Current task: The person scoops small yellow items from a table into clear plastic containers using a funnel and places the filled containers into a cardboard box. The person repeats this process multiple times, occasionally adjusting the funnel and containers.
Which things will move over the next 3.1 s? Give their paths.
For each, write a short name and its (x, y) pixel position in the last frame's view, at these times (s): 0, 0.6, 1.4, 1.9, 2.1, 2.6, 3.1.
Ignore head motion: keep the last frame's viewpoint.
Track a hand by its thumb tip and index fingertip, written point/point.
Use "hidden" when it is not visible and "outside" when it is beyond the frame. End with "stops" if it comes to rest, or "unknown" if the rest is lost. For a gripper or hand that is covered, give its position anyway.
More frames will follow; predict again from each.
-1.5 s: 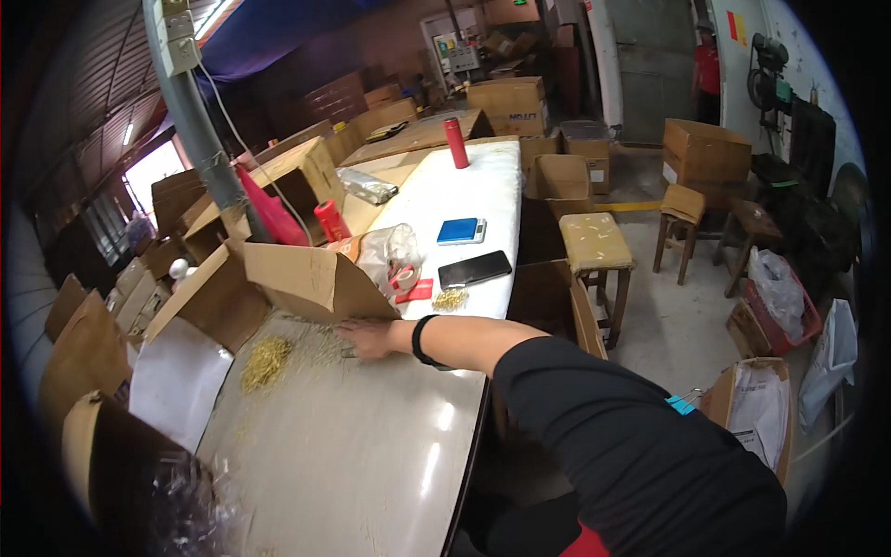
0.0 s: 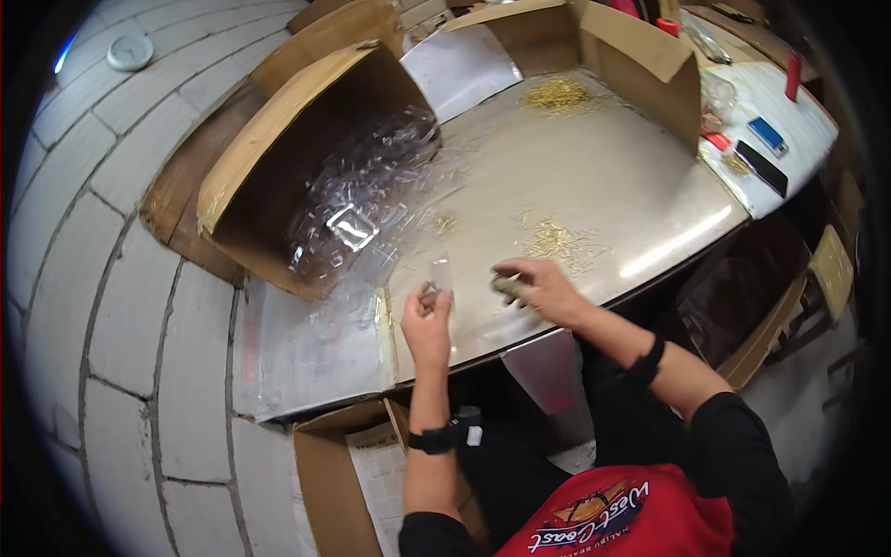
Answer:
olive-grey wiping rag: (508, 288) (521, 354) (457, 275) (522, 227) (536, 258) (496, 286) (493, 327)
small clear plastic container: (439, 278) (492, 345) (453, 308) (432, 288) stops
small scatter of gold pins: (560, 242) (560, 242) (560, 242) (548, 250) (532, 273) hidden hidden
left hand: (448, 292)/(430, 284) (496, 349)/(499, 341) (397, 367)/(395, 369) (428, 353)/(431, 343) (467, 302)/(463, 292) (475, 394)/(458, 371) (533, 399)/(547, 394)
right hand: (496, 284)/(494, 276) (509, 350)/(500, 351) (454, 273)/(445, 266) (513, 226)/(514, 199) (529, 260)/(524, 233) (499, 292)/(491, 282) (485, 334)/(473, 308)

